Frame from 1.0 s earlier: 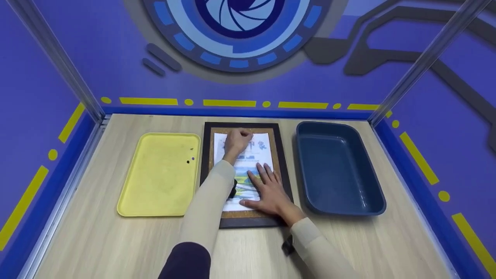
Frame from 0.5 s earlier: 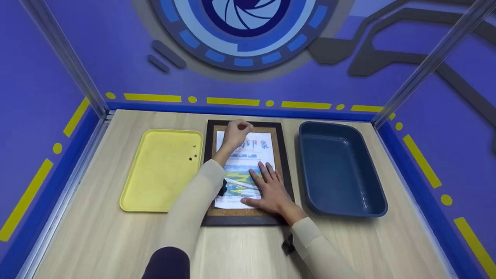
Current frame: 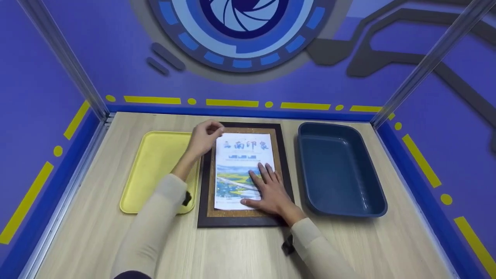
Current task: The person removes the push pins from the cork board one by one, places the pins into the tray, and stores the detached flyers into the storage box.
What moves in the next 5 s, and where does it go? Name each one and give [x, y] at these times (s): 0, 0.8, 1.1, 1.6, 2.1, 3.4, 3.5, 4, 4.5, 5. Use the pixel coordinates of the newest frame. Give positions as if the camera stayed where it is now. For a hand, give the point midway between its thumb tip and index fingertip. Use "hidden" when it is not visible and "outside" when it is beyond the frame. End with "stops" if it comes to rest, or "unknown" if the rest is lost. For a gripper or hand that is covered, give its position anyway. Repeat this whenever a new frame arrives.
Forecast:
landscape picture flyer: [244, 169] [244, 169] [244, 169] [244, 169] [244, 169] [246, 169] [246, 169] [245, 167] [274, 150] [314, 143]
small dark push pin: [223, 128] [185, 156] [186, 157] [186, 153] hidden [186, 159] stops
left hand: [227, 132] [189, 158] [189, 159] [190, 152] [217, 150] [223, 149] [224, 149] [225, 145] [245, 130] [285, 118]

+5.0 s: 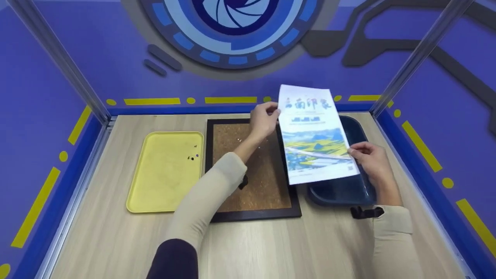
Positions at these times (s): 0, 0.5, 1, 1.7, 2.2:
landscape picture flyer: [313, 134] [338, 141] [338, 154] [338, 155] [334, 163]
left hand: [282, 111] [306, 119] [306, 132] stops
right hand: [352, 151] [374, 161] [376, 170] stops

